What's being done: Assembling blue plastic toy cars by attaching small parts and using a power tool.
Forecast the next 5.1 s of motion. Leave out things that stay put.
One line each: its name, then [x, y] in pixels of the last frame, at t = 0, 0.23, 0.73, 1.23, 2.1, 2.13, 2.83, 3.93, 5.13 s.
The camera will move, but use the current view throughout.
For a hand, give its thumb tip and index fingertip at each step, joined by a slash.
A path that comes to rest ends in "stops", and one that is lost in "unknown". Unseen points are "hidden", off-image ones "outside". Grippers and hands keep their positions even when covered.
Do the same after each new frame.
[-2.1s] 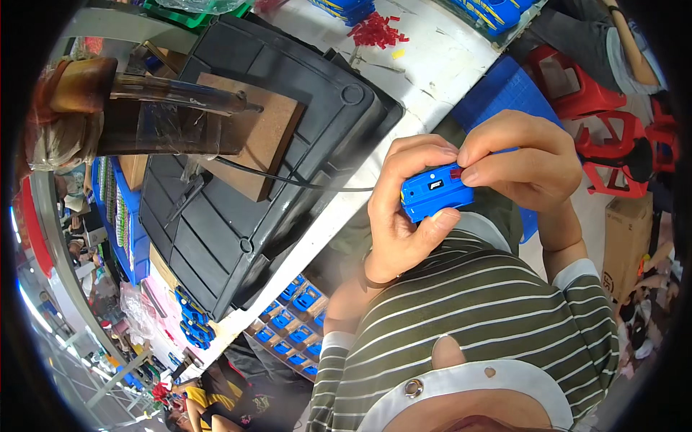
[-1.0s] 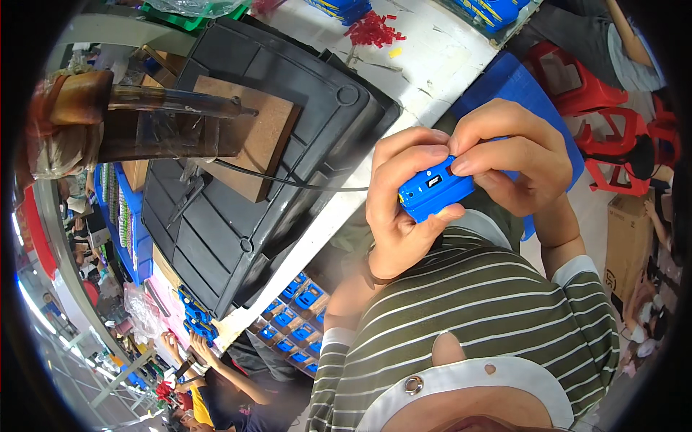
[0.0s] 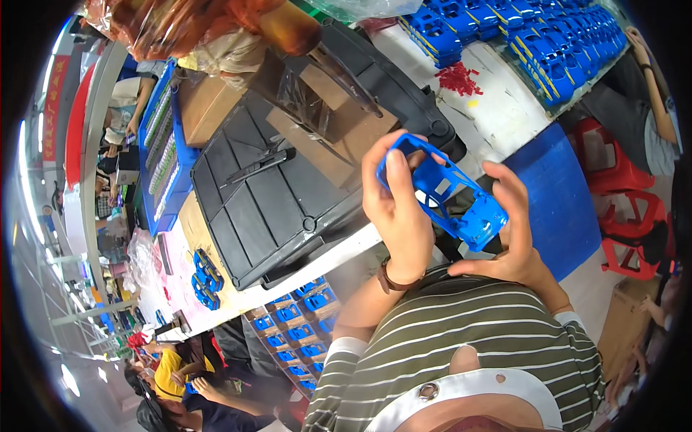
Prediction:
blue toy car shell: [443, 194] [448, 184] [425, 158] [423, 158] [429, 167] stops
left hand: [392, 155]/[402, 137] [375, 144]/[411, 125] [335, 143]/[380, 118] [310, 152]/[368, 113] [320, 132]/[375, 110] [321, 133]/[375, 112] [320, 137]/[375, 114] [316, 134]/[376, 113] [342, 147]/[379, 129]
right hand: [452, 266]/[492, 180] [455, 236]/[488, 166] [426, 220]/[453, 98] [422, 235]/[447, 89] [427, 248]/[452, 86] [427, 249]/[453, 87] [445, 253]/[447, 89] [442, 251]/[420, 83] [433, 233]/[454, 107]

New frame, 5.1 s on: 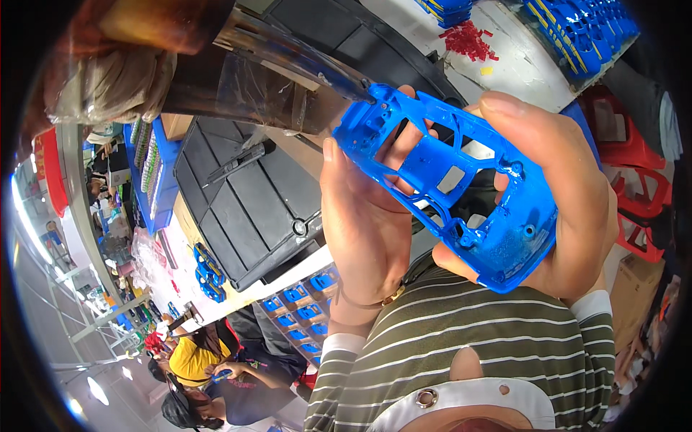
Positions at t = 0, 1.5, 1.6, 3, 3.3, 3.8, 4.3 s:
blue toy car shell: [448, 181] [449, 179] [449, 181] [455, 171] [438, 267] [215, 322] [207, 294]
left hand: [324, 149]/[373, 117] [301, 134]/[367, 91] [301, 134]/[368, 91] [336, 138]/[390, 125] [341, 195]/[432, 185] [218, 345]/[209, 325] [211, 296]/[203, 299]
right hand: [447, 257]/[486, 98] [459, 284]/[513, 58] [460, 287]/[512, 62] [468, 255]/[489, 88] [491, 310]/[515, 296] [480, 315]/[467, 288] [551, 161]/[559, 130]

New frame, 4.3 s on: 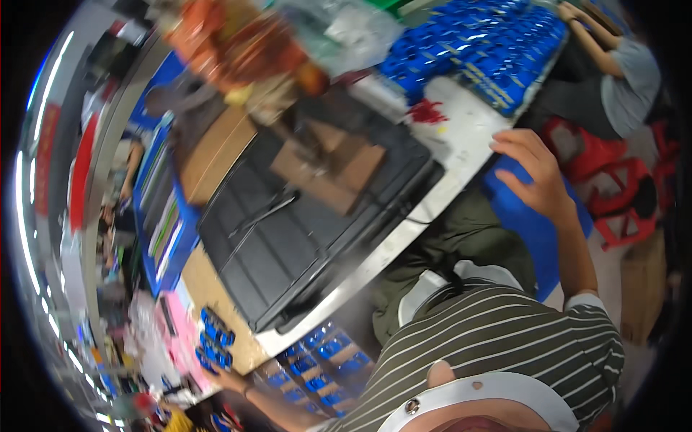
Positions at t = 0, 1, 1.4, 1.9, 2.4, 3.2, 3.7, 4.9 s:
blue toy car shell: hidden [489, 146] [455, 214] [454, 218] [461, 223] [475, 230] [462, 224] [443, 182]
small red plastic taillight: hidden hidden hidden [460, 117] [479, 179] [476, 198] [474, 211] hidden
left hand: [211, 363]/[201, 366] [506, 218]/[442, 145] [494, 220]/[458, 191] [489, 221]/[462, 192] [499, 239]/[463, 203] [499, 232]/[471, 208] [494, 229]/[457, 201] [370, 178]/[397, 160]
right hand: [505, 174]/[502, 148] [512, 175]/[508, 153] [459, 106]/[457, 100] [466, 116]/[461, 116] [482, 182]/[479, 172] [495, 215]/[492, 206] [507, 223]/[484, 177] [454, 217]/[466, 140]

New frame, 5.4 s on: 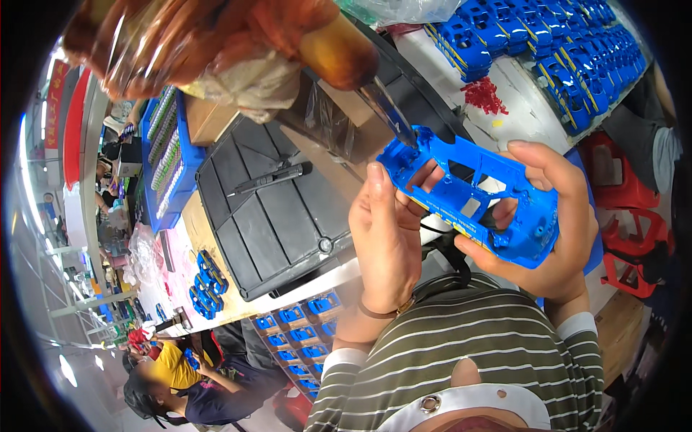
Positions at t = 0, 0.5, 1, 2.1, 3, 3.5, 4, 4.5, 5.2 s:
blue toy car shell: [467, 194] [469, 202] [470, 202] [469, 203] [464, 202] [469, 203] [465, 196] [498, 232] [434, 324]
left hand: [364, 173]/[410, 150] [359, 176]/[407, 150] [359, 177]/[408, 151] [360, 174]/[405, 147] [358, 177]/[408, 148] [350, 179]/[398, 147] [345, 165]/[404, 141] [409, 193]/[449, 178] [397, 286]/[433, 280]
right hand: [464, 238]/[518, 148] [469, 263]/[524, 153] [470, 260]/[531, 143] [476, 262]/[513, 162] [465, 257]/[502, 140] [469, 265]/[518, 122] [468, 262]/[520, 125] [502, 265]/[533, 205] [466, 326]/[456, 348]

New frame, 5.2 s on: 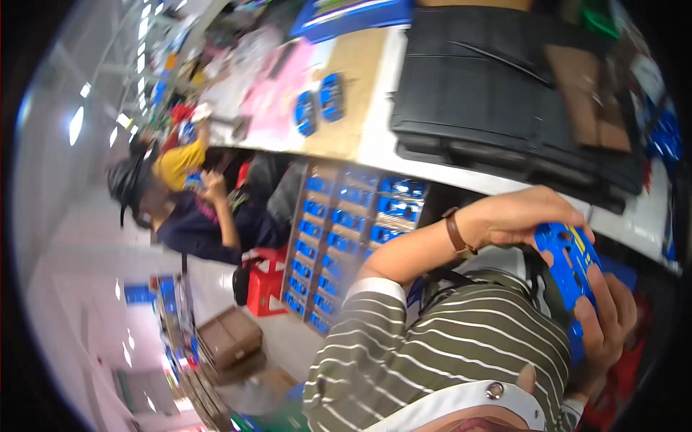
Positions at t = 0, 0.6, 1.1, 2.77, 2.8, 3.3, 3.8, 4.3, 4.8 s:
blue toy car shell: [570, 275] [279, 125] hidden hidden hidden hidden hidden hidden hidden
small red plastic taillight: hidden hidden hidden hidden hidden hidden hidden [640, 244] [627, 260]
left hand: [582, 215]/[585, 240] [275, 132]/[278, 134] [263, 128]/[256, 126] [601, 291]/[619, 251] [601, 291]/[618, 251] [600, 292]/[612, 248] [607, 284]/[622, 246] [612, 280]/[624, 242] [610, 287]/[622, 250]
right hand: [577, 300]/[585, 303] [591, 275]/[615, 249] unknown

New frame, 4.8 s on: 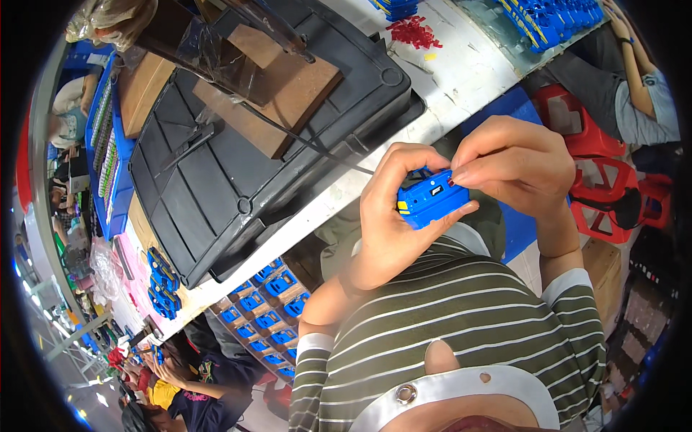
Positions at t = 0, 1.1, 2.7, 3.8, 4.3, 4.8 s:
blue toy car shell: [432, 198] [425, 201] [414, 178] [408, 155] [412, 164] [417, 167]
small red plastic taillight: [452, 180] [449, 194] hidden hidden hidden hidden
left hand: [469, 206]/[442, 165] [471, 212]/[438, 167] [288, 154]/[347, 111] [245, 93]/[319, 68] [239, 105]/[309, 68] [223, 130]/[289, 68]
right hand: [469, 180]/[463, 172] [464, 194]/[457, 185] [433, 235]/[448, 147] [379, 188]/[441, 54] [414, 211]/[425, 57] [418, 218]/[449, 57]

